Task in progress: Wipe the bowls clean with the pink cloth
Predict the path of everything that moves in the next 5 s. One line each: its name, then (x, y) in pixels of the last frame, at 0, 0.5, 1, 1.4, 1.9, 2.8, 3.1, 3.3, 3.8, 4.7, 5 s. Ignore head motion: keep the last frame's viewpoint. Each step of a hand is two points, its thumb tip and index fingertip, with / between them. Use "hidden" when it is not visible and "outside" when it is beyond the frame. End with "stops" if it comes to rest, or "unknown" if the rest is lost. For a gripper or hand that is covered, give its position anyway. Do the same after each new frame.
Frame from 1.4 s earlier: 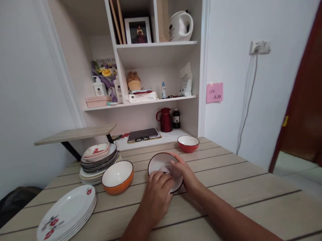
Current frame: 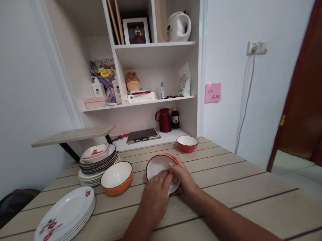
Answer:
orange bowl with white interior: (164, 174) (168, 175) (164, 171) (157, 168) (168, 171) (160, 167) (171, 174) (165, 171) (162, 167) (171, 171) (170, 171)
pink cloth: (171, 175) (169, 176) (167, 174) (164, 171) (166, 171) (165, 167) (169, 171) (164, 168) (165, 167) (172, 170) (168, 167)
left hand: (163, 190)/(173, 175) (170, 184)/(175, 178) (165, 182)/(170, 176) (166, 182)/(170, 173) (165, 182)/(169, 177) (168, 184)/(174, 175) (170, 186)/(173, 182) (166, 184)/(170, 180) (165, 183)/(169, 176) (173, 187)/(179, 181) (167, 184)/(172, 179)
right hand: (169, 163)/(166, 155) (171, 161)/(165, 157) (173, 166)/(168, 148) (166, 170)/(162, 156) (172, 160)/(168, 152) (167, 163)/(164, 152) (173, 158)/(167, 154) (173, 163)/(168, 149) (169, 170)/(170, 146) (174, 156)/(168, 151) (176, 158)/(171, 147)

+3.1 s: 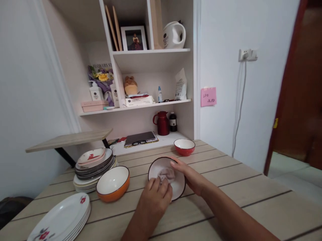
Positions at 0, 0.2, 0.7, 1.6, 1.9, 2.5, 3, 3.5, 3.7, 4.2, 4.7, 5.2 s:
orange bowl with white interior: (167, 178) (162, 175) (158, 172) (168, 176) (166, 176) (156, 171) (168, 177) (158, 170) (150, 169) (166, 173) (165, 176) (159, 172)
pink cloth: (166, 175) (161, 173) (162, 172) (169, 174) (165, 172) (161, 168) (164, 171) (158, 168) (156, 170) (165, 170) (161, 168) (157, 169)
left hand: (167, 191)/(170, 187) (162, 189)/(166, 185) (161, 188)/(166, 181) (169, 192)/(175, 186) (163, 189)/(168, 184) (164, 186)/(168, 177) (163, 187)/(168, 181) (156, 183)/(161, 178) (157, 184)/(161, 176) (165, 188)/(170, 182) (158, 184)/(163, 179) (155, 184)/(161, 178)
right hand: (170, 163)/(163, 158) (169, 167)/(165, 153) (165, 175)/(166, 150) (170, 161)/(165, 155) (172, 163)/(167, 151) (161, 176)/(164, 151) (171, 169)/(164, 155) (172, 167)/(164, 153) (161, 178)/(160, 155) (170, 164)/(166, 153) (171, 167)/(168, 151) (174, 159)/(164, 156)

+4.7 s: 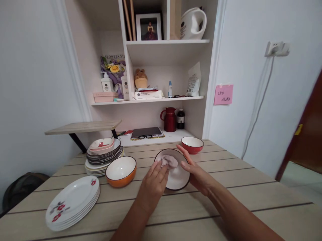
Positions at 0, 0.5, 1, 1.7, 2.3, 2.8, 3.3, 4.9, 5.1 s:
orange bowl with white interior: (172, 169) (166, 166) (165, 165) (168, 172) (169, 168) (177, 161) (168, 165) (174, 160) (177, 161)
pink cloth: (169, 162) (164, 162) (167, 165) (165, 167) (167, 169) (159, 162) (152, 162) hidden (148, 174)
left hand: (164, 177)/(169, 172) (161, 176)/(167, 172) (169, 180)/(173, 173) (160, 177)/(166, 174) (157, 181)/(170, 177) (155, 173)/(162, 168) (151, 171)/(152, 156) unknown
right hand: (180, 162)/(176, 146) (183, 154)/(172, 150) (170, 168)/(173, 149) (174, 165)/(175, 150) (178, 161)/(180, 145) (184, 161)/(185, 145) (174, 173)/(166, 155) (179, 162)/(181, 152) (183, 164)/(184, 154)

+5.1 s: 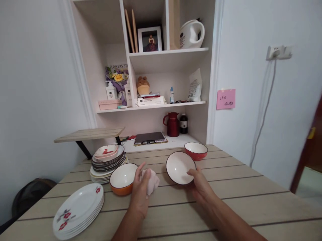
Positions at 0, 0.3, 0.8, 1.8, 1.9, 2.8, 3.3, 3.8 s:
orange bowl with white interior: (181, 169) (170, 178) (172, 175) (171, 174) (171, 174) (175, 174) (170, 179) (163, 175)
pink cloth: (152, 181) (155, 181) (172, 177) (174, 181) (170, 179) (172, 177) (170, 180) (167, 176)
left hand: (150, 169)/(145, 163) (154, 172)/(144, 158) (175, 192)/(167, 171) (165, 180)/(165, 180) (161, 176)/(161, 175) (174, 190)/(180, 183) (167, 189)/(170, 184) (170, 187)/(173, 182)
right hand: (187, 172)/(188, 160) (177, 181)/(173, 165) (179, 179)/(177, 165) unknown

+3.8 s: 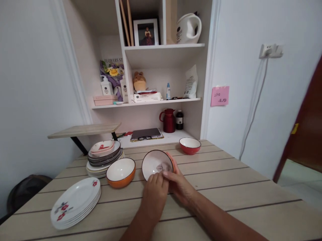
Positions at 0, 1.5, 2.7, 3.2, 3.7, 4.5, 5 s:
orange bowl with white interior: (158, 168) (165, 171) (165, 172) (166, 171) (164, 167) (166, 171) (165, 171)
pink cloth: (162, 169) (169, 173) (168, 173) (163, 168) (164, 167) (163, 166) (161, 166)
left hand: (164, 179)/(167, 175) (165, 182)/(172, 174) (173, 187)/(177, 181) (166, 181)/(168, 178) (168, 184)/(173, 177) (164, 181)/(168, 178) (164, 181)/(168, 180)
right hand: (165, 171)/(168, 154) (171, 167)/(171, 159) (171, 165)/(169, 158) (171, 166)/(169, 154) (168, 166)/(169, 153) (171, 168)/(173, 148) (179, 173)/(170, 149)

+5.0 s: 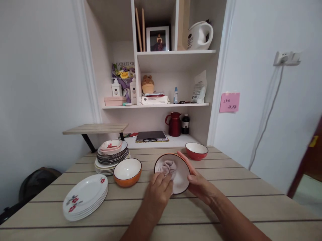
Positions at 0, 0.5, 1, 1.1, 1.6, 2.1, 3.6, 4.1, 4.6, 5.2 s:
orange bowl with white interior: (172, 174) (166, 169) (177, 177) (176, 176) (165, 170) (171, 173) (164, 169) (179, 177) (171, 173) (173, 173)
pink cloth: (168, 169) (169, 169) (173, 171) (171, 170) (164, 167) (171, 172) (164, 168) (175, 171) (168, 168) (174, 171)
left hand: (170, 184)/(174, 183) (173, 186)/(178, 179) (175, 188)/(178, 185) (174, 188)/(177, 184) (169, 182)/(172, 179) (174, 188)/(178, 183) (170, 184)/(174, 177) (177, 191)/(180, 186) (169, 185)/(174, 181) (177, 191)/(183, 183)
right hand: (188, 176)/(177, 153) (175, 168)/(174, 155) (181, 166)/(176, 158) (181, 166)/(176, 158) (182, 173)/(171, 156) (176, 168)/(174, 157) (171, 174)/(170, 157) (182, 168)/(175, 158) (186, 174)/(175, 154) (180, 165)/(177, 155)

